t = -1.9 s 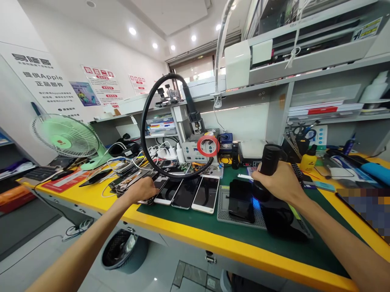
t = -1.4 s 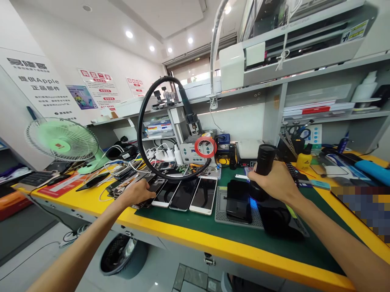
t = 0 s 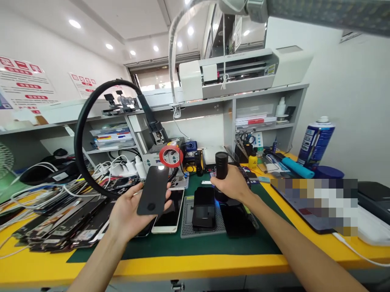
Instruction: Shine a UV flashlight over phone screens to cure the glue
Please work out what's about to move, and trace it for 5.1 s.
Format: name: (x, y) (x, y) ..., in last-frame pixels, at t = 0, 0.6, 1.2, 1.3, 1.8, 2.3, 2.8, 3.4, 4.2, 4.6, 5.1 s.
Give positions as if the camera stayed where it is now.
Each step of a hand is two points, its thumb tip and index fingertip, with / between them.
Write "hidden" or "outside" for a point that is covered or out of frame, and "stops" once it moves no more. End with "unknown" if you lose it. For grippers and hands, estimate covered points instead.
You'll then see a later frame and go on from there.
black phone screen: (154, 191) (187, 168) (190, 177) (191, 177) (194, 179) (198, 182) (199, 182) (199, 185) stops
black UV flashlight: (221, 174) (223, 175) (223, 176) (223, 177) (224, 194) (221, 199) (218, 193) (224, 190) (233, 188) (234, 185) (236, 179)
left hand: (147, 186)/(162, 181) (181, 160)/(196, 160) (182, 163)/(200, 169) (183, 164)/(200, 170) (185, 166)/(205, 176) (188, 167)/(208, 175) (189, 167)/(206, 169) (190, 168)/(210, 173) (190, 169)/(211, 183) (189, 168)/(213, 187) (187, 168)/(213, 187)
right hand: (211, 176)/(218, 180) (214, 179)/(222, 181) (211, 178)/(214, 180) (208, 179)/(211, 182) (202, 190)/(203, 192) (207, 191)/(207, 192) (204, 186)/(205, 184) (206, 179)/(207, 176) (212, 176)/(217, 173) (216, 173)/(220, 171) (219, 168)/(225, 168)

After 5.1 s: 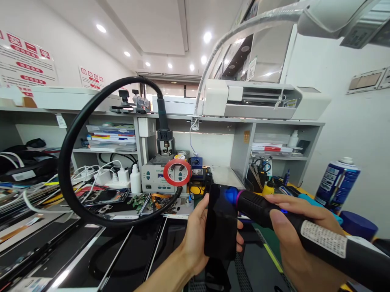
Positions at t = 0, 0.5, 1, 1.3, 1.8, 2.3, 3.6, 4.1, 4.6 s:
black phone screen: (221, 221) (220, 221) (221, 222) (222, 223) (222, 224) (220, 222) (221, 221) (217, 216) (216, 213)
black UV flashlight: (311, 234) (312, 228) (305, 232) (304, 237) (306, 237) (310, 235) (315, 238) (302, 250) (286, 280)
left hand: (208, 193)/(243, 228) (206, 193)/(240, 221) (207, 193)/(243, 227) (206, 193)/(243, 229) (205, 193)/(242, 229) (205, 193)/(241, 225) (207, 194)/(241, 226) (205, 192)/(235, 217) (202, 190)/(225, 197)
right hand: (273, 208)/(284, 211) (272, 203)/(285, 206) (265, 207)/(275, 209) (265, 210)/(274, 212) (270, 207)/(276, 210) (271, 210)/(283, 212) (283, 208)/(283, 209) (263, 222)/(271, 223) (249, 250)/(259, 245)

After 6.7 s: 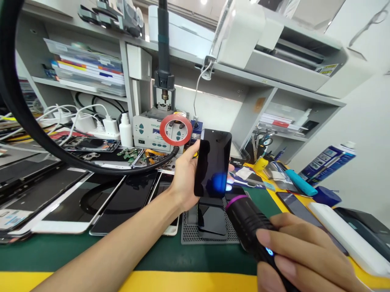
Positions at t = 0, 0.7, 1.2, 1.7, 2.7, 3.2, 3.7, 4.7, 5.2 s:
black phone screen: (213, 164) (218, 170) (218, 175) (219, 176) (222, 172) (233, 192) (233, 196) (234, 197) (229, 191)
black UV flashlight: hidden (256, 224) (257, 213) (257, 214) (282, 228) (338, 174) (337, 175) (341, 178) (349, 178)
left hand: (202, 141)/(229, 154) (212, 147)/(232, 154) (215, 148)/(231, 152) (218, 151)/(234, 158) (213, 147)/(235, 157) (230, 164)/(252, 196) (234, 169)/(253, 202) (234, 170)/(254, 207) (228, 166)/(247, 195)

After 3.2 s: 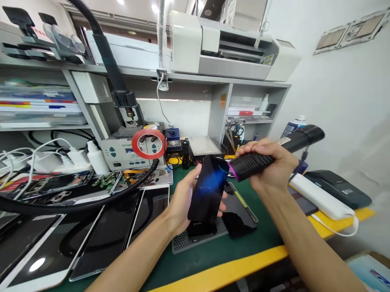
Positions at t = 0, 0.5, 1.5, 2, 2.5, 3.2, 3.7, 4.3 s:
black phone screen: (208, 190) (209, 194) (210, 194) (206, 189) (203, 188) (200, 186) (201, 186) (179, 167)
black UV flashlight: (277, 152) (278, 152) (280, 154) (285, 153) (277, 155) (268, 158) (265, 159) (263, 152)
left hand: (200, 165)/(225, 188) (205, 168)/(228, 193) (206, 169)/(229, 197) (200, 167)/(222, 189) (197, 165)/(218, 182) (196, 163)/(217, 183) (197, 163)/(217, 182) (169, 151)/(194, 158)

